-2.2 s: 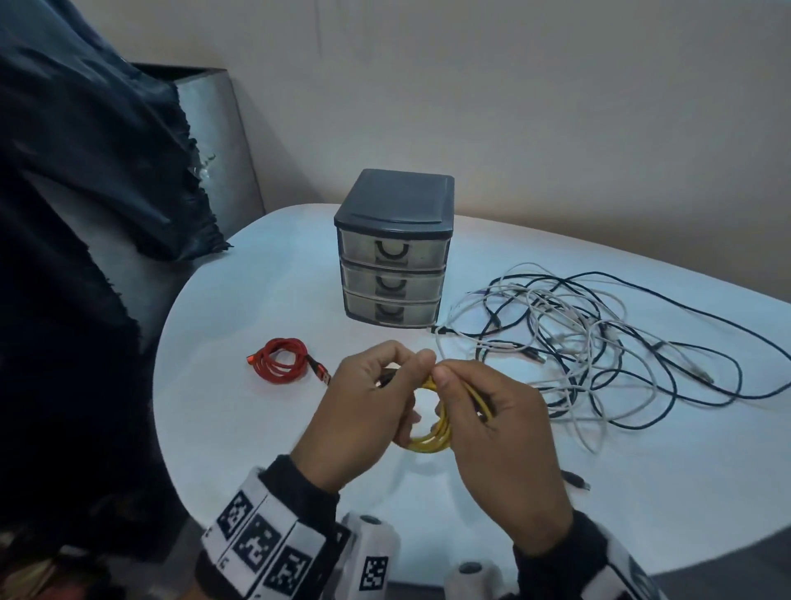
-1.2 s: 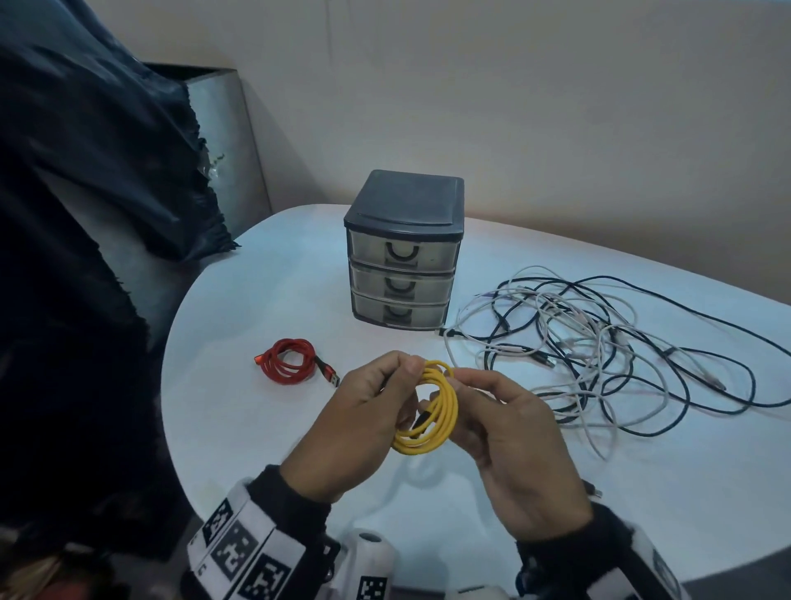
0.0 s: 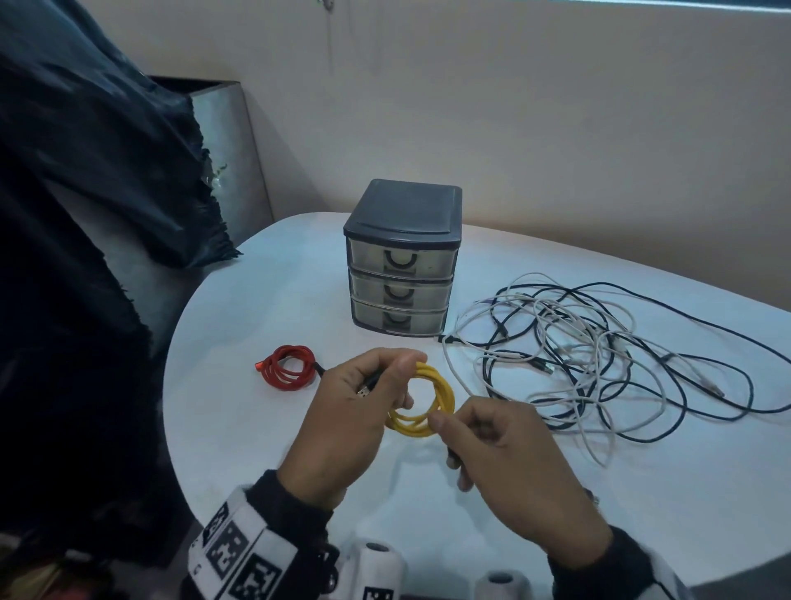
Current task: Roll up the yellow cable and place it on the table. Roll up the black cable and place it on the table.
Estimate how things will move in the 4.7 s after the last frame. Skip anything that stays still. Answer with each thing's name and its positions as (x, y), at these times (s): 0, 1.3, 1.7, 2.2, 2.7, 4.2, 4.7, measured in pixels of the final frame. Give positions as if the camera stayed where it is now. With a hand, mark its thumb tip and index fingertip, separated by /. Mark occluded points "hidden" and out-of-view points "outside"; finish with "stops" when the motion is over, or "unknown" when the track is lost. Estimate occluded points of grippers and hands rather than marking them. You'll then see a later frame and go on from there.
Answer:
yellow cable: (420, 401) (376, 406) (381, 320) (361, 375) (347, 370) stops
black cable: (635, 358) (635, 358) (635, 358) (635, 358) (635, 358) (635, 354) (469, 293)
tangle of black and white cables: (573, 355) (573, 355) (573, 355) (573, 355) (573, 355) (573, 355) (583, 340)
left hand: (410, 356)/(429, 355) (338, 383)/(333, 381) (292, 360)/(291, 359) (296, 367)/(299, 369) (411, 369)/(409, 375) (451, 362)/(446, 375) (306, 199)/(318, 216)
right hand: (430, 414)/(448, 446) (406, 399)/(410, 401) (404, 324)/(404, 323) (384, 369)/(388, 376) (445, 419)/(450, 426) (544, 420)/(555, 420) (588, 395)/(610, 398)

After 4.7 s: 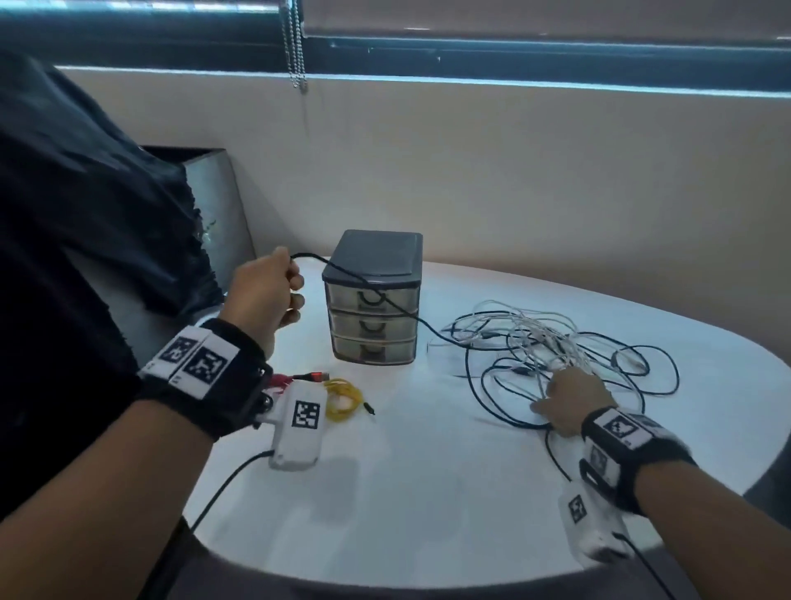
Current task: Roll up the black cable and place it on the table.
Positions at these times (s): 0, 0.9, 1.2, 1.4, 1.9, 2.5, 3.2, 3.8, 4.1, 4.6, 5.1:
black cable: (426, 324) (472, 286) (477, 302) (447, 324) (480, 355) (483, 355) (449, 297) (502, 209) (530, 242) (585, 216) (512, 268)
tangle of black and white cables: (531, 359) (512, 371) (512, 371) (512, 371) (512, 371) (512, 371) (517, 370) (535, 368) (535, 368) (553, 385) (555, 394)
left hand: (289, 255)/(299, 269) (359, 382)/(382, 411) (359, 347)/(381, 381) (395, 368)/(397, 394) (460, 406)/(420, 370) (505, 433)/(503, 426) (381, 196)/(386, 199) (426, 159)/(409, 114) (454, 338)/(419, 291) (505, 445)/(463, 393) (537, 357)/(490, 323)
right hand: (536, 405)/(554, 406) (492, 193)/(483, 187) (505, 272)/(508, 197) (519, 392)/(530, 398) (526, 481)/(553, 481) (510, 444)/(520, 390) (556, 407)/(572, 390) (522, 199)/(520, 229) (567, 160)/(565, 193) (682, 23)/(653, 11) (558, 142)/(532, 210)

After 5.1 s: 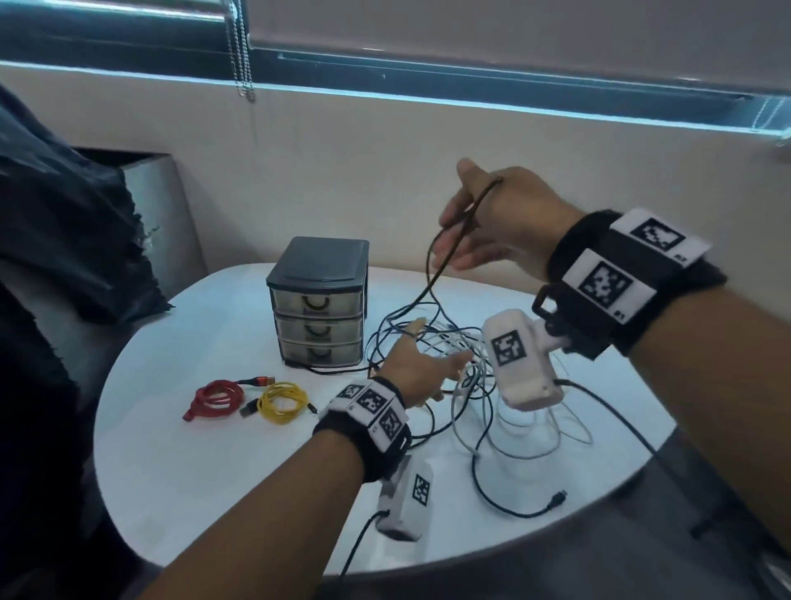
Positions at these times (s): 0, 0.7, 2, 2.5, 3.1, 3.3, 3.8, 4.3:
black cable: (439, 272) (483, 203) (497, 298) (392, 332) (330, 412) (328, 427) (379, 406) (311, 396)
tangle of black and white cables: (476, 384) (426, 373) stops
left hand: (465, 353)/(427, 323) (458, 114)/(466, 138) (374, 321)/(398, 267) (367, 302)/(370, 335) (253, 345)/(278, 352) (295, 357)/(321, 364) (348, 389)/(362, 419) (204, 322)/(228, 314)
right hand: (465, 163)/(447, 221) (583, 162)/(538, 219) (506, 152)/(514, 155) (439, 284)/(432, 288) (328, 421)/(320, 420) (325, 430)/(319, 425) (404, 363)/(398, 363) (328, 424)/(311, 422)

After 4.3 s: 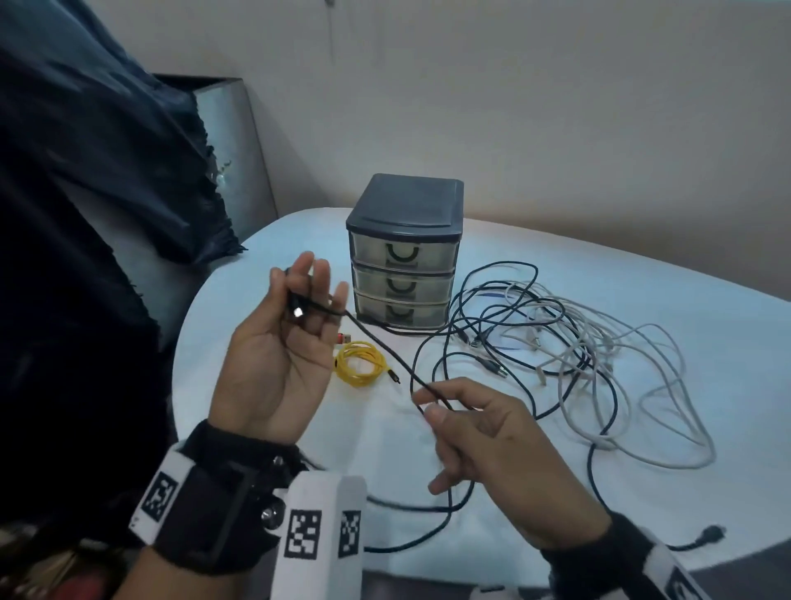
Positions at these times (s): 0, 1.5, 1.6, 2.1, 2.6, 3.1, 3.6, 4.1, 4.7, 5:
black cable: (402, 369) (446, 434) (445, 441) (399, 356) (345, 399) (403, 311) (329, 347) (303, 354) (438, 409) (328, 310)
left hand: (280, 267)/(310, 259) (438, 416)/(449, 460) (426, 423)/(410, 467) (324, 320)/(315, 353) (306, 317)/(344, 321) (362, 274)/(415, 292) (285, 242)/(324, 281) (151, 271)/(334, 320) (410, 403)/(421, 484) (264, 243)/(343, 271)
right hand: (426, 408)/(406, 404) (455, 438)/(457, 445) (456, 448)/(456, 454) (532, 375)/(515, 362) (396, 489)/(382, 483) (464, 354)/(441, 348) (493, 487)/(468, 502) (510, 336)/(487, 347) (553, 316)/(525, 332) (493, 384)/(466, 401)

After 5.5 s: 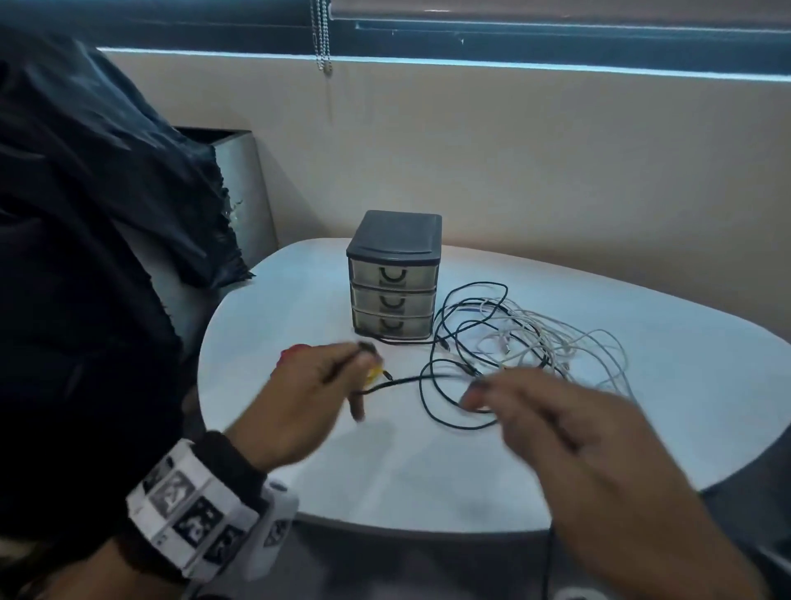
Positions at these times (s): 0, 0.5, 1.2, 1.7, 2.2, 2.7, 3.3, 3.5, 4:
black cable: (383, 377) (340, 264) (409, 355) (421, 368) (395, 373) (410, 379) (417, 379) (425, 390) (426, 384)
left hand: (372, 351)/(381, 397) (313, 234)/(362, 242) (382, 324)/(409, 346) (405, 340)/(424, 367) (389, 334)/(382, 370) (397, 341)/(397, 380) (404, 335)/(406, 381) (411, 349)/(427, 389) (426, 349)/(422, 382)
right hand: (490, 406)/(459, 407) (415, 408)/(396, 423) (451, 351)/(435, 333) (439, 366)/(426, 364) (426, 391)/(414, 389) (455, 357)/(443, 370) (434, 371)/(411, 375) (448, 363)/(433, 366) (414, 367)/(402, 383)

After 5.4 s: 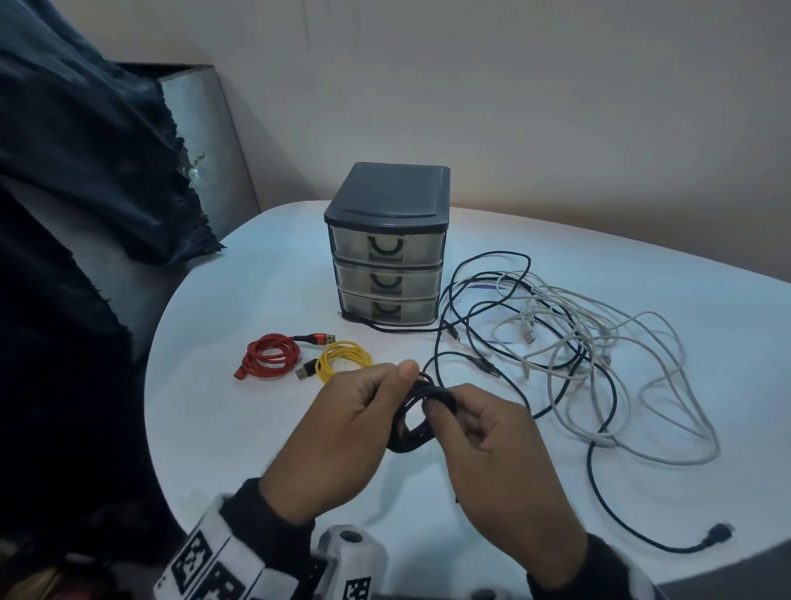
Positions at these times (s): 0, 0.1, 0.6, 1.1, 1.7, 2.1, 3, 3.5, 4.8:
black cable: (420, 416) (427, 414) (395, 397) (413, 407) (417, 400) (432, 417) (252, 403) (257, 409) hidden
left hand: (416, 364)/(409, 420) (427, 367)/(434, 412) (385, 351)/(415, 352) (407, 359)/(441, 361) (406, 352)/(443, 353) (431, 362)/(458, 360) (221, 365)/(242, 371) (238, 365)/(236, 354) (500, 299)/(493, 301)
right hand: (425, 403)/(426, 426) (429, 395)/(427, 418) (464, 385)/(463, 398) (469, 388)/(449, 387) (435, 405)/(415, 403) (408, 436)/(397, 428) (267, 401)/(260, 404) (263, 417)/(282, 391) (517, 430)/(541, 378)

